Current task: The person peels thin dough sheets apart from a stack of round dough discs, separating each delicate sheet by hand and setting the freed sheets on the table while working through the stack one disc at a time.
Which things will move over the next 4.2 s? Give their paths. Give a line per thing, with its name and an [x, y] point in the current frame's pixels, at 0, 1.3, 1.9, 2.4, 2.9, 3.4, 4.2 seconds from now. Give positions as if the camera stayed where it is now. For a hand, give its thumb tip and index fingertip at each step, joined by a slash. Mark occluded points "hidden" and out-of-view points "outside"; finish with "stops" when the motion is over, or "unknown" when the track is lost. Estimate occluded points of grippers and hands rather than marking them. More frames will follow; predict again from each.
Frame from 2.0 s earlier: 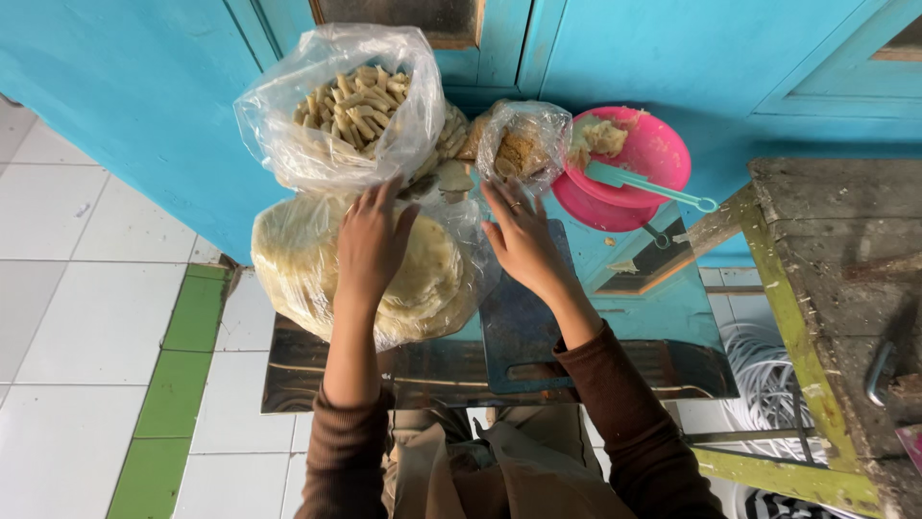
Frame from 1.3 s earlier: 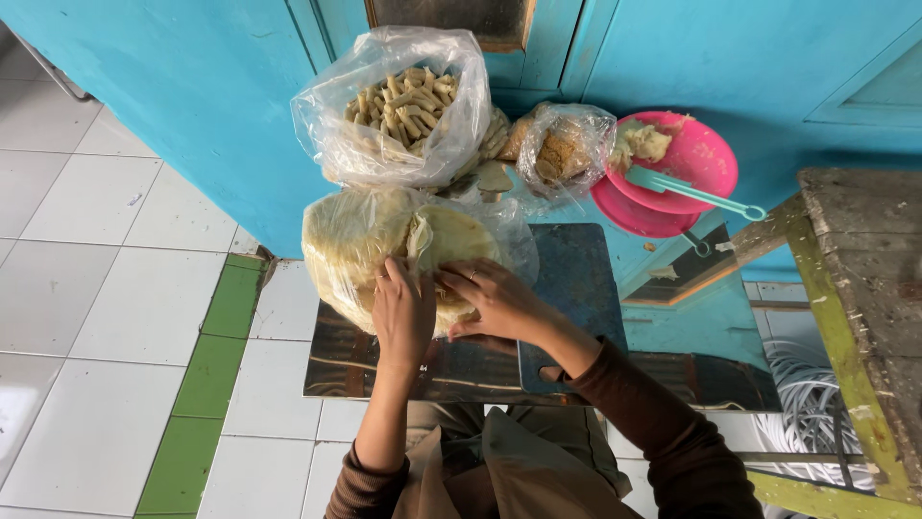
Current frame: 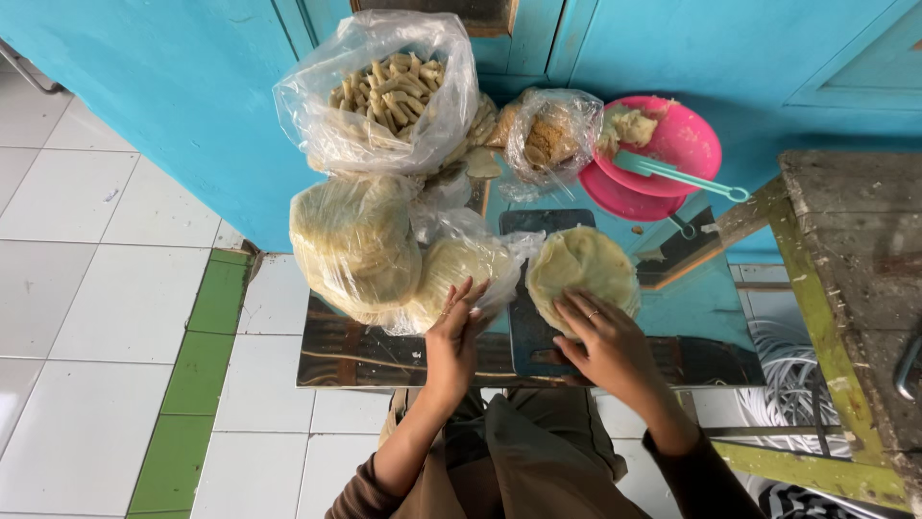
stack of round dough sheets: [582, 278] [615, 279] stops
stack of round dough sheets: [458, 280] [492, 314] [496, 272] [489, 252] [475, 257] [470, 264] [512, 270]
clear plastic bag: [464, 271] [493, 297] [521, 262] [509, 236] [497, 241] [486, 243] [475, 259]
left hand: [471, 310]/[484, 287] [458, 307]/[458, 290] [447, 273]/[452, 258] [437, 257]/[444, 240] [426, 278]/[426, 261] [419, 286]/[415, 268] [393, 249]/[395, 239]
right hand: [559, 334]/[561, 300] [570, 319]/[568, 275] [701, 308]/[690, 296] [587, 302]/[592, 280] [629, 307]/[646, 309] [601, 289]/[590, 275] [538, 296]/[545, 259]

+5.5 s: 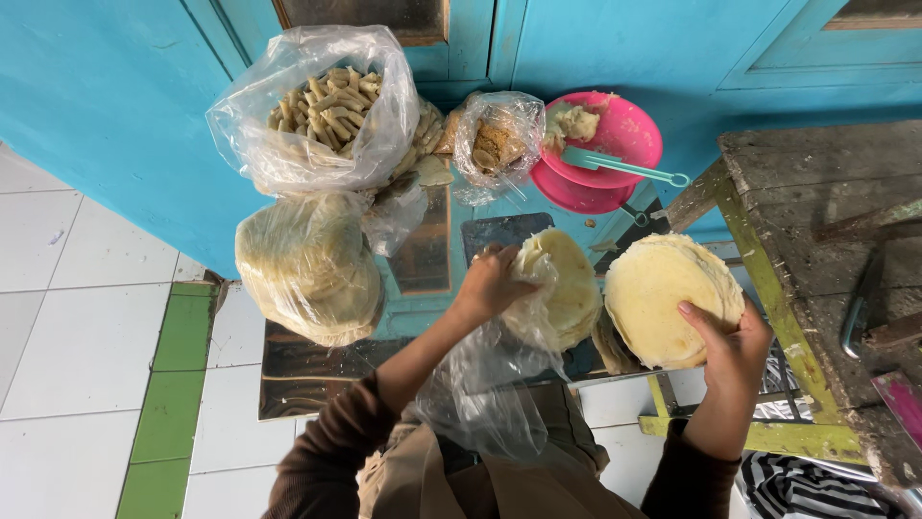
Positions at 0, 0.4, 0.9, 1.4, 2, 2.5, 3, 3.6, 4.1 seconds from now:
stack of round dough sheets: [556, 288] [416, 259] [473, 289] [513, 288] [596, 300] [573, 371] [530, 423] [509, 306] [487, 293]
stack of round dough sheets: [671, 300] [554, 291] [541, 287] [523, 282] stops
clear plastic bag: [487, 372] [411, 372] [467, 383] [469, 404] [431, 317] [426, 298] [451, 267] [451, 253] [455, 300]
left hand: [540, 287]/[522, 257] [400, 280]/[390, 253] [453, 301]/[431, 276] [505, 348]/[532, 308] [410, 224]/[362, 191] [423, 390]/[429, 376] [480, 316]/[480, 300] [508, 361]/[521, 334] [495, 408]/[507, 390]
right hand: [683, 307]/[705, 277] [581, 286]/[590, 251] [509, 301]/[515, 270] [542, 300]/[524, 264] [623, 292]/[591, 258] [600, 371]/[541, 330] [531, 441]/[492, 384] [496, 298]/[491, 261] [482, 298]/[477, 260]

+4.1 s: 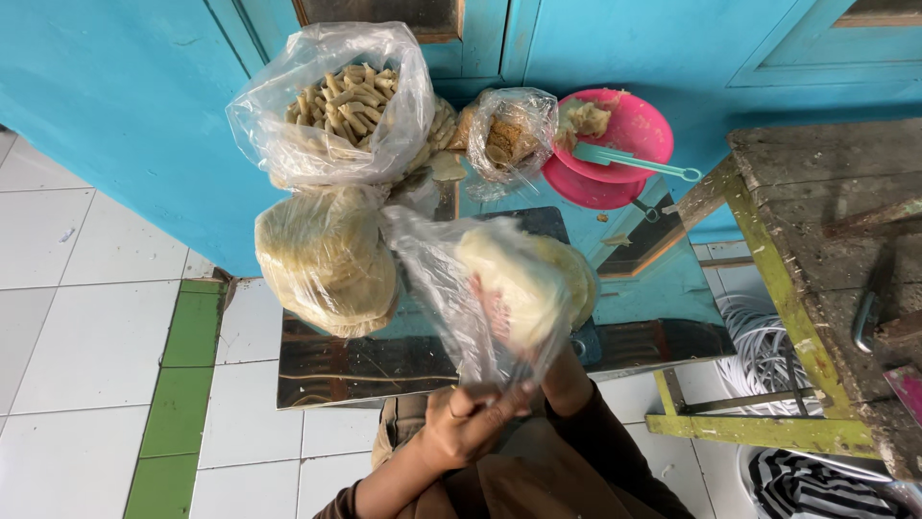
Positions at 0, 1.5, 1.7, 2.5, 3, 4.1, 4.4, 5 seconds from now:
stack of round dough sheets: [516, 285] [464, 273] [464, 277] [422, 272] [435, 325] [369, 323] stops
clear plastic bag: [475, 296] [470, 300] [474, 296] [400, 257] [424, 319] [361, 308] [363, 301] [354, 300]
left hand: [511, 403]/[525, 384] [394, 313]/[437, 283] [400, 313]/[445, 283] [399, 320]/[415, 289] [394, 341]/[383, 323] [332, 363]/[243, 375] [383, 336]/[353, 299] [499, 354]/[473, 302]
right hand: [499, 296]/[493, 261] [463, 314]/[441, 278] [446, 346]/[425, 306] [529, 281]/[458, 333] [480, 325]/[467, 280] [407, 351]/[401, 305] [406, 353]/[400, 305] [588, 281]/[595, 267]

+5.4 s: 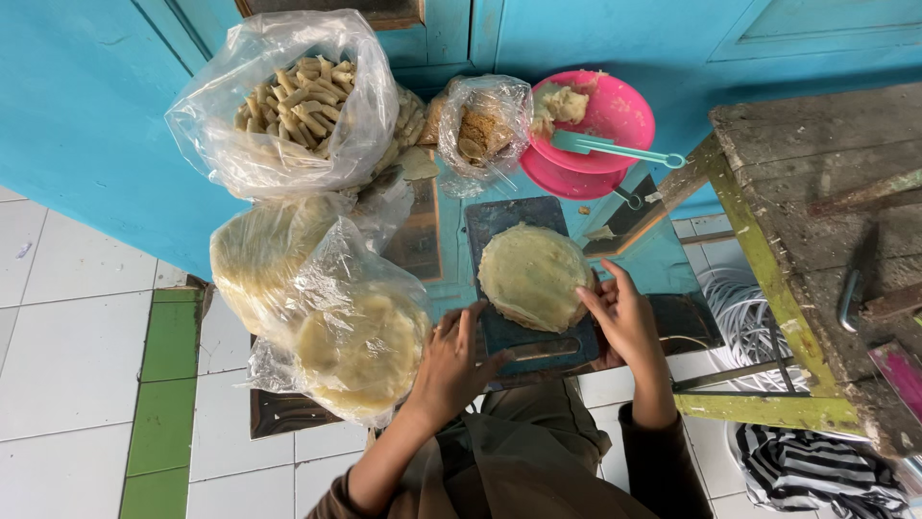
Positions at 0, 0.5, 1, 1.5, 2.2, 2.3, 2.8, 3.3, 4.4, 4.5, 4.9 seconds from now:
stack of round dough sheets: [534, 277] [530, 281] [482, 258] [440, 239] [438, 241] [438, 244] [410, 237] [427, 251] [440, 253] [433, 257] [422, 247]
thin single dough sheet: hidden hidden hidden hidden [459, 209] [477, 206] [516, 155] [556, 153] [497, 275] stops
left hand: [507, 356]/[482, 298] [520, 275]/[492, 231] [450, 230]/[469, 230] [404, 235]/[431, 230] [425, 246]/[426, 237] [409, 250]/[417, 245] [382, 257]/[389, 251] [392, 251]/[404, 242] [417, 252]/[421, 235] [420, 252]/[427, 232] [412, 242]/[425, 231]
right hand: [579, 293]/[599, 260] [553, 285]/[576, 260] [476, 232]/[460, 188] [447, 264]/[454, 241] [481, 176]/[471, 180] [498, 164]/[477, 176] [566, 117]/[549, 107] [587, 99]/[579, 83] [504, 246]/[505, 234] [472, 280]/[475, 263] [459, 271]/[461, 265]

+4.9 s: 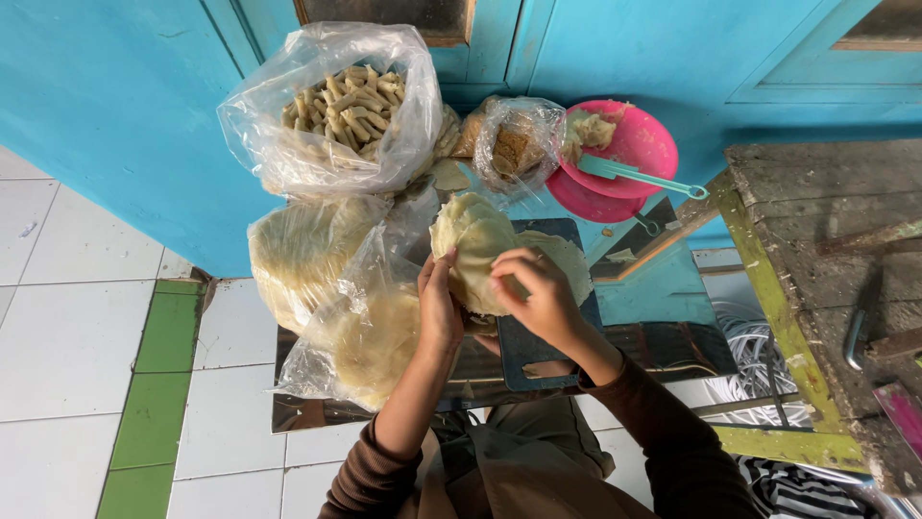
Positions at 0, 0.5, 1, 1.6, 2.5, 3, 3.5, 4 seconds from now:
stack of round dough sheets: [475, 254] [478, 264] [438, 251] [440, 250] [445, 253] [446, 256] [468, 256] [466, 239]
thin single dough sheet: hidden [549, 250] [537, 266] [541, 273] [543, 276] [541, 273] [555, 267] [555, 267]
left hand: [448, 250]/[460, 240] [431, 259]/[447, 248] [394, 262]/[403, 245] [391, 264]/[401, 246] [395, 261]/[410, 242] [398, 263]/[412, 245] [427, 259]/[440, 246] [449, 265]/[450, 232]
right hand: [495, 281]/[498, 275] [581, 229]/[561, 223] [541, 277]/[511, 272] [556, 318]/[531, 294] [535, 250]/[539, 241] [533, 232]/[539, 226] [533, 233]/[538, 226] [475, 276]/[481, 248]

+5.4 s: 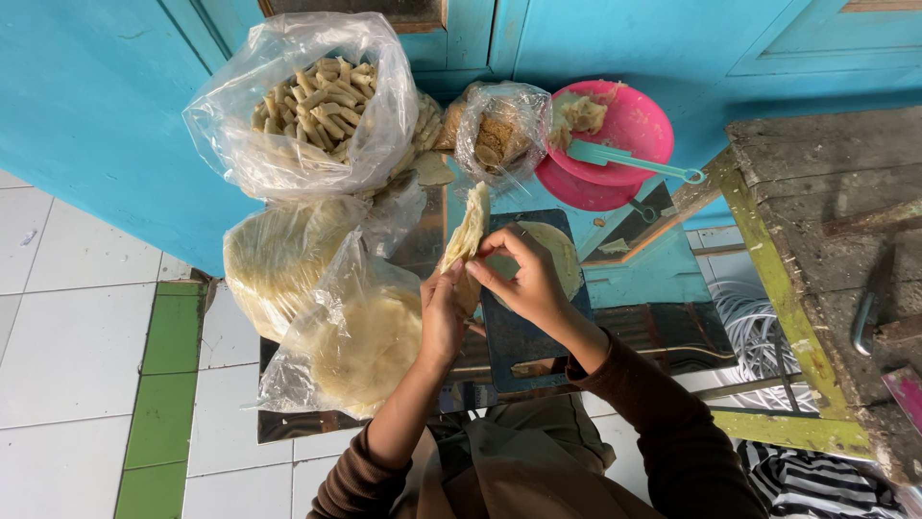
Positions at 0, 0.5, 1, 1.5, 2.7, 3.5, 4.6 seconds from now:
stack of round dough sheets: [467, 242] [473, 243] [492, 228] [511, 219] [519, 232] [519, 228] [539, 230]
left hand: [454, 265]/[473, 253] [465, 263]/[477, 246] [476, 229]/[489, 222] [487, 225]/[499, 218] [497, 244]/[507, 236] [529, 241]/[513, 205] [546, 263]/[533, 210]
right hand: [472, 265]/[482, 253] [488, 254]/[488, 251] [526, 226]/[522, 229] [561, 220]/[552, 219] [562, 211]/[549, 199] [537, 251]/[544, 243] [552, 224]/[554, 204]

